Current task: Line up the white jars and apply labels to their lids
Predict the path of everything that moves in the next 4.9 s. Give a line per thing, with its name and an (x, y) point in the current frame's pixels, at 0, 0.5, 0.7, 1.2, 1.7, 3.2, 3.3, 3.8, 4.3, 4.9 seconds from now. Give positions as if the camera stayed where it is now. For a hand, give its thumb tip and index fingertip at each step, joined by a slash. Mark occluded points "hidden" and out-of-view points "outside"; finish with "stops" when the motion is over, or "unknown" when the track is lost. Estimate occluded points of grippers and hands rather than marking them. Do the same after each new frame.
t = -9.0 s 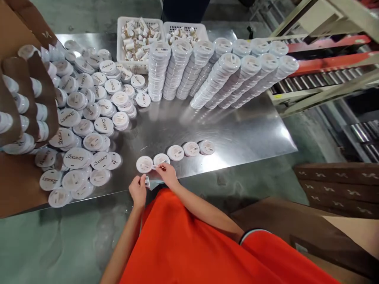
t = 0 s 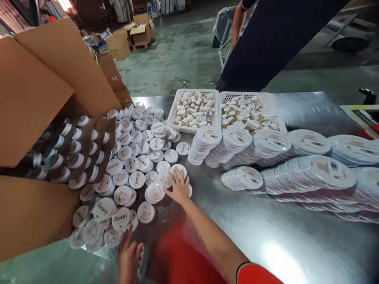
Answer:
white round jar: (146, 212) (158, 236) (164, 246) (166, 257) (164, 253) (161, 253) stops
white round jar: (156, 192) (180, 237) (182, 238) (186, 253) (186, 259) stops
white round jar: (187, 190) (211, 240) (208, 240) (207, 240) (207, 240) (205, 235) (205, 234) (211, 255) (205, 255) (204, 255)
white round jar: (178, 173) (198, 212) (198, 211) (198, 211) (198, 211) (198, 211) (198, 211) (198, 211) (198, 211) (226, 232)
strip of barcode labels: hidden (164, 274) (168, 282) outside outside outside outside outside outside outside
right hand: (165, 187)/(169, 173) (187, 230)/(186, 213) (179, 251)/(177, 226) (194, 273)/(177, 246) (166, 266)/(163, 248) (204, 251)/(200, 231) (207, 256)/(203, 232) (217, 257)/(221, 252) (207, 269)/(212, 238) (230, 226)/(225, 229)

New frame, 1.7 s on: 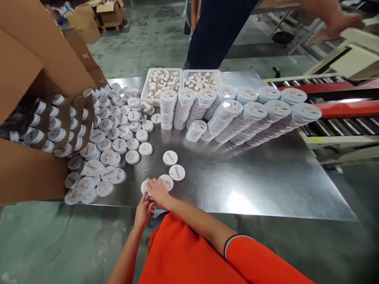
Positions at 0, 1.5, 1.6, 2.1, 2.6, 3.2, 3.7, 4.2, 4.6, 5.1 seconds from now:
white round jar: (177, 173) (176, 172) (176, 172) (180, 182) (176, 184) stops
white round jar: (170, 158) (170, 158) (170, 158) (170, 158) (170, 158) (189, 166) (198, 174) (196, 185) (193, 183) (193, 183)
strip of barcode labels: (156, 211) (159, 211) (160, 211) (160, 212) (161, 212) (162, 212) (160, 211) (161, 212) (161, 211) (165, 211)
left hand: (151, 203)/(152, 210) (157, 204)/(156, 208) (158, 205)/(157, 209) (159, 204)/(157, 209) (160, 204)/(157, 209) (159, 203)/(158, 209) (158, 202)/(156, 208) (159, 202)/(156, 208) (159, 202)/(158, 209) (158, 204)/(160, 211)
right hand: (150, 194)/(147, 185) (175, 181)/(173, 169) (177, 183)/(174, 170) (183, 180)/(186, 179) (177, 189)/(180, 172) (191, 160)/(188, 165) (193, 177)/(200, 166) (195, 194)/(199, 174) (191, 193)/(193, 174) (145, 157)/(146, 144)

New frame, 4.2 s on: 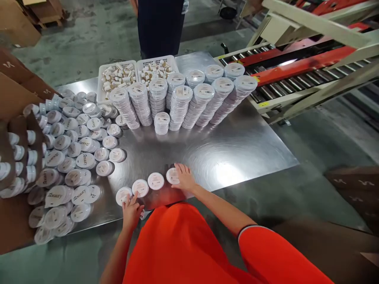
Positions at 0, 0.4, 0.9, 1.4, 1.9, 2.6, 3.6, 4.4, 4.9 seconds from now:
white round jar: (117, 155) (117, 155) (116, 156) (183, 156) (188, 169) stops
strip of barcode labels: (144, 215) (144, 214) (146, 214) (134, 221) (144, 212) (156, 202) (177, 193) (188, 190) (189, 188)
left hand: (140, 205)/(139, 213) (141, 205)/(141, 212) (138, 208)/(142, 215) (127, 217)/(130, 222) (137, 204)/(136, 199) (150, 194)/(150, 191) (180, 193)/(178, 195) (188, 182)/(184, 191) (187, 182)/(184, 190)
right hand: (174, 185)/(173, 165) (170, 186)/(168, 166) (117, 165)/(116, 151) (174, 153)/(185, 146) (189, 175)/(187, 162) (191, 179)/(182, 163) (181, 193)/(181, 191) (189, 181)/(189, 185) (189, 179)/(190, 184)

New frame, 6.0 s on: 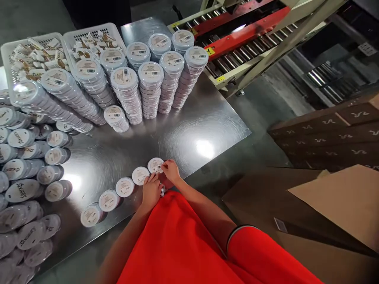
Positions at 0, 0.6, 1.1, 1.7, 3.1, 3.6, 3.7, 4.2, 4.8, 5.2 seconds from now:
strip of barcode labels: (163, 190) (158, 187) (143, 198) (146, 202) (146, 195) (128, 209) (128, 213) (127, 216) (131, 212) (133, 211)
left hand: (160, 184)/(162, 187) (154, 180)/(157, 182) (145, 196)/(144, 196) (142, 193)/(144, 200) (143, 188)/(146, 188) (129, 210)/(130, 205) (127, 211)/(129, 210) (120, 211)/(125, 214) (127, 207)/(130, 207) (129, 206)/(133, 205)
right hand: (162, 166)/(162, 169) (164, 165)/(163, 166) (145, 194)/(145, 192) (149, 176)/(149, 178) (148, 171)/(148, 172) (129, 207)/(130, 202) (127, 210)/(130, 207) (126, 209)/(127, 211) (132, 185)/(132, 188) (132, 184)/(131, 187)

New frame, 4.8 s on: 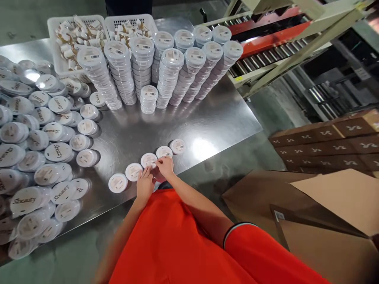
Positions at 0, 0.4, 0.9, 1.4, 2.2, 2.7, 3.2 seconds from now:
strip of barcode labels: (156, 184) (158, 183) (158, 183) (157, 184) (143, 183) (143, 194) (142, 193)
left hand: (153, 179)/(156, 180) (154, 179)/(157, 178) (154, 179)/(157, 176) (154, 178)/(157, 181) (143, 182)/(142, 186) (139, 187)/(139, 194) (139, 189)/(143, 189)
right hand: (157, 161)/(156, 164) (157, 160)/(155, 163) (155, 160)/(155, 161) (156, 158)/(157, 156) (144, 183)/(145, 181) (142, 171)/(142, 174) (140, 169)/(140, 172)

